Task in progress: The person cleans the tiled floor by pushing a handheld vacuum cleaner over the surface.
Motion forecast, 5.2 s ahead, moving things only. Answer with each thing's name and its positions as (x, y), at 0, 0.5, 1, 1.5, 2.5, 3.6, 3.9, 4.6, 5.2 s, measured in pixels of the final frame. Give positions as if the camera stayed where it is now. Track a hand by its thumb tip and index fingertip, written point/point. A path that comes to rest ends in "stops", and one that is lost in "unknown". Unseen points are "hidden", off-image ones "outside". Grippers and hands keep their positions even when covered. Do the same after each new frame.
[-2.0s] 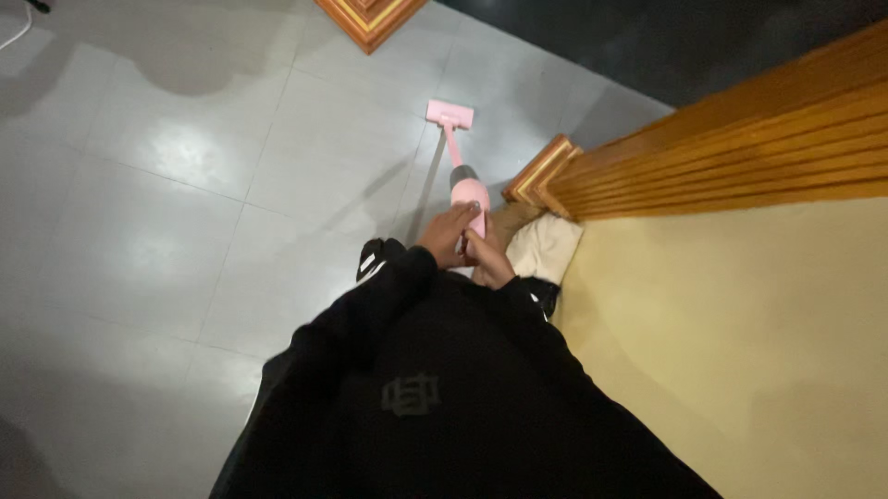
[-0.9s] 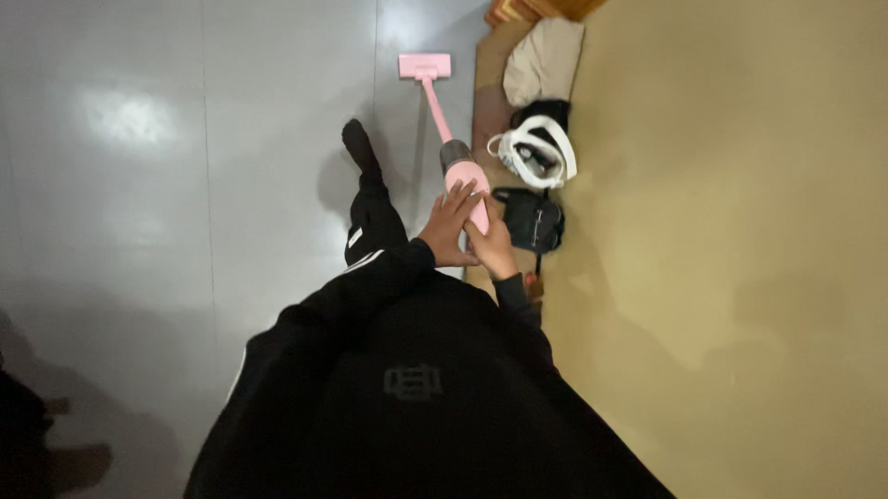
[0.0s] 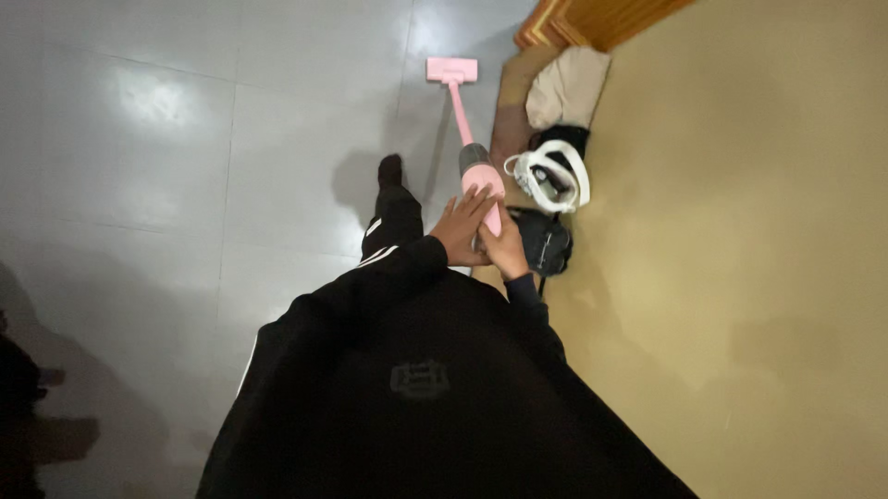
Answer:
pink stick vacuum cleaner: (473, 158) (436, 22) (424, 30) (500, 202) (441, 181) (361, 3) outside (378, 126) (390, 285)
left hand: (491, 263)/(498, 195) (477, 115)/(435, 58) (467, 127)/(433, 68) (544, 297)/(545, 235) (486, 262)/(476, 207) (400, 107)/(392, 38) (373, 65)/outside (395, 235)/(404, 159) (353, 385)/(410, 334)
right hand: (481, 225)/(499, 199) (452, 91)/(441, 54) (440, 105)/(441, 66) (526, 261)/(526, 238) (466, 246)/(471, 223) (389, 68)/(404, 43) (343, 34)/outside (374, 197)/(398, 160) (368, 353)/(390, 332)

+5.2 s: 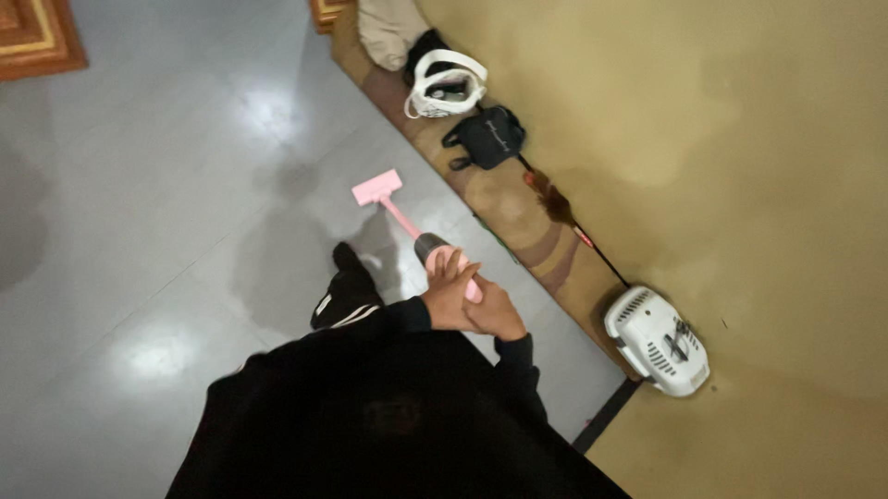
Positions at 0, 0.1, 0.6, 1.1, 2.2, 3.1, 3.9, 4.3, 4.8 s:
pink stick vacuum cleaner: (429, 247) (435, 262) (428, 325) (367, 389) (540, 335) (555, 296) (661, 404) (661, 401) (647, 325)
left hand: (481, 331)/(477, 263) (478, 348)/(480, 278) (413, 421)/(462, 364) (270, 445)/(348, 442) (467, 385)/(517, 343) (496, 263)/(533, 303) (609, 370)/(645, 396) (614, 363)/(643, 386) (598, 283)/(624, 326)
right hand: (465, 297)/(463, 273) (465, 313)/(467, 290) (427, 372)/(438, 369) (314, 422)/(338, 426) (496, 360)/(525, 352) (515, 276)/(510, 306) (630, 383)/(617, 405) (625, 374)/(615, 397) (617, 301)/(604, 328)

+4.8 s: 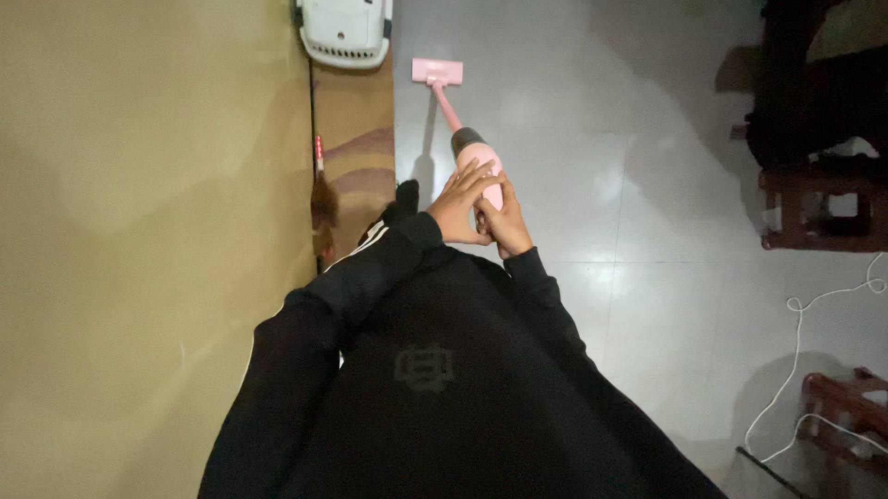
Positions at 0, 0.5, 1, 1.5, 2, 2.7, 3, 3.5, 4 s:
pink stick vacuum cleaner: (466, 141) (461, 236) (456, 150) outside (467, 5) (539, 159) (543, 134) outside outside
left hand: (487, 241)/(500, 177) (491, 332)/(503, 278) (483, 251)/(483, 185) (470, 96)/(463, 25) (489, 122)/(496, 47) (509, 258)/(549, 195) (514, 233)/(551, 174) (521, 82)/(554, 23) (538, 92)/(586, 55)
right hand: (478, 202)/(496, 172) (482, 299)/(498, 263) (477, 211)/(492, 187) (454, 51)/(476, 35) (479, 56)/(504, 44) (520, 212)/(549, 200) (517, 199)/(540, 176) (522, 47)/(544, 25) (570, 35)/(574, 41)

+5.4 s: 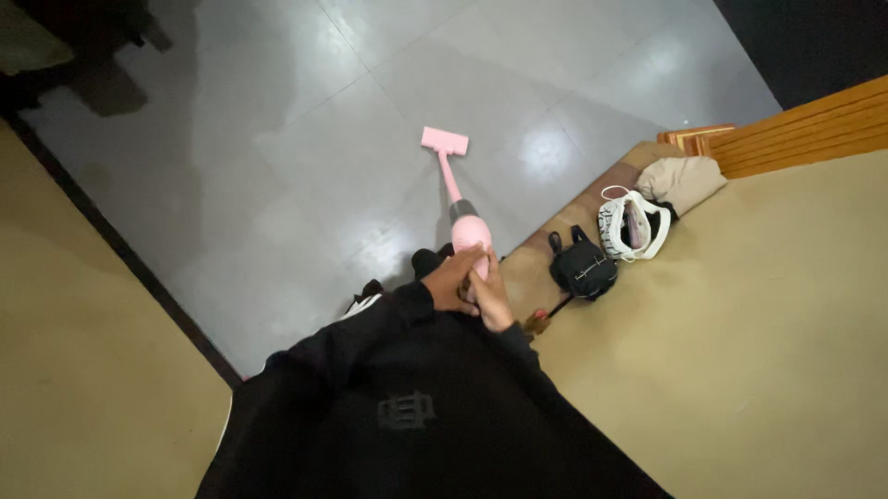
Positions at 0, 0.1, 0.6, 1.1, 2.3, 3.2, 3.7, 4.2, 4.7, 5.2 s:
pink stick vacuum cleaner: (462, 212) (466, 196) (466, 187) (408, 290) (515, 210) (465, 232) (423, 299) (448, 280) (524, 220) (564, 162)
left hand: (474, 315)/(482, 250) (481, 293)/(485, 230) (471, 281)/(479, 214) (376, 396)/(419, 330) (492, 293)/(523, 243) (438, 301)/(461, 261) (382, 373)/(412, 332) (421, 352)/(440, 307) (511, 304)/(529, 249) (558, 247)/(577, 195)
right hand: (472, 270)/(487, 249) (473, 252)/(484, 228) (467, 240)/(486, 215) (389, 353)/(425, 333) (501, 259)/(527, 243) (439, 292)/(468, 264) (390, 360)/(421, 338) (421, 334)/(448, 315) (509, 278)/(529, 252) (556, 225)/(569, 204)

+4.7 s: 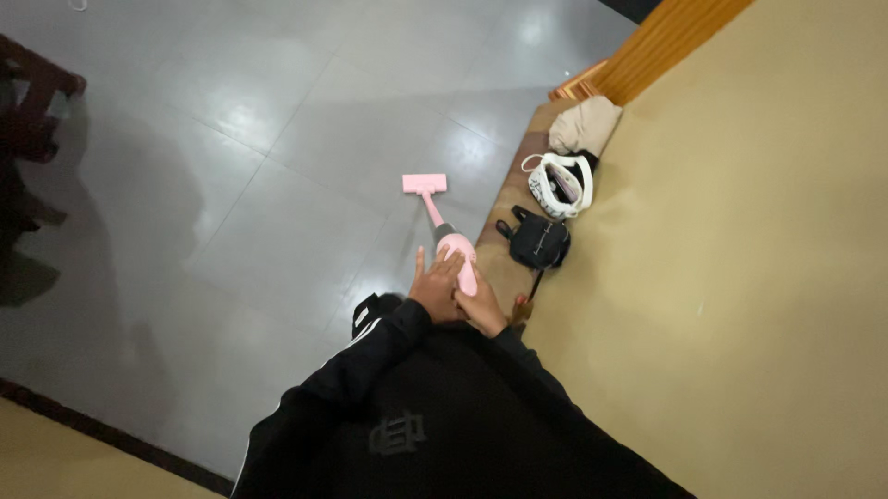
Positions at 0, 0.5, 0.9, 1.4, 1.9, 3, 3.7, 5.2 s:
pink stick vacuum cleaner: (444, 233) (458, 166) (457, 106) (458, 122) (441, 215) (371, 362) (435, 256) (468, 128)
left hand: (467, 315)/(460, 257) (487, 242)/(482, 189) (491, 169)/(482, 115) (490, 190)/(485, 139) (465, 294)/(456, 242) (370, 446)/(357, 392) (453, 335)/(446, 281) (493, 194)/(490, 148)
right hand: (455, 291)/(465, 258) (477, 223)/(482, 199) (483, 154)/(481, 131) (478, 172)/(478, 150) (452, 276)/(454, 241) (350, 428)/(376, 379) (440, 310)/(446, 288) (479, 173)/(481, 158)

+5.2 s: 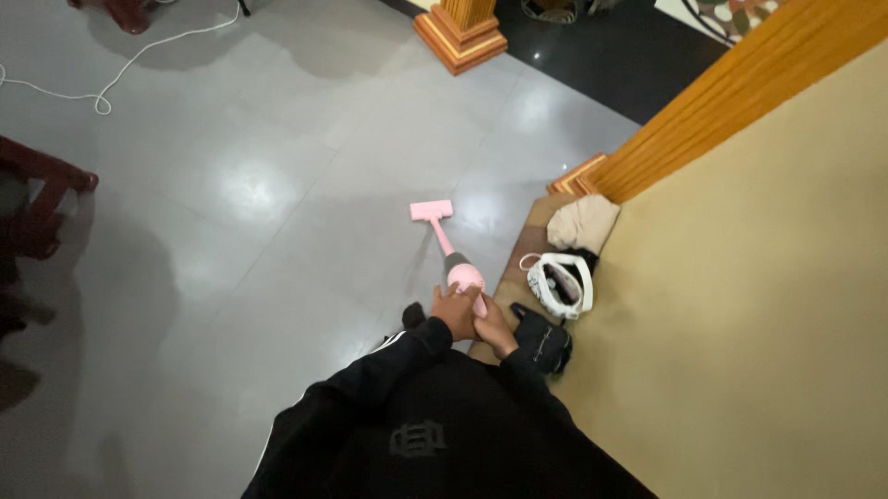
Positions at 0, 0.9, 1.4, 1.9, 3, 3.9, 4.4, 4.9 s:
pink stick vacuum cleaner: (457, 262) (392, 462) outside outside (422, 291) (414, 151) (427, 132) (426, 177)
left hand: (482, 334)/(479, 284) outside/(385, 498) outside outside (453, 371)/(436, 309) (449, 207)/(428, 164) (473, 182)/(443, 143) (464, 232)/(438, 189)
right hand: (468, 309)/(470, 290) outside/(405, 492) outside outside (435, 339)/(438, 311) (431, 190)/(435, 174) (452, 170)/(448, 157) (447, 213)/(448, 195)

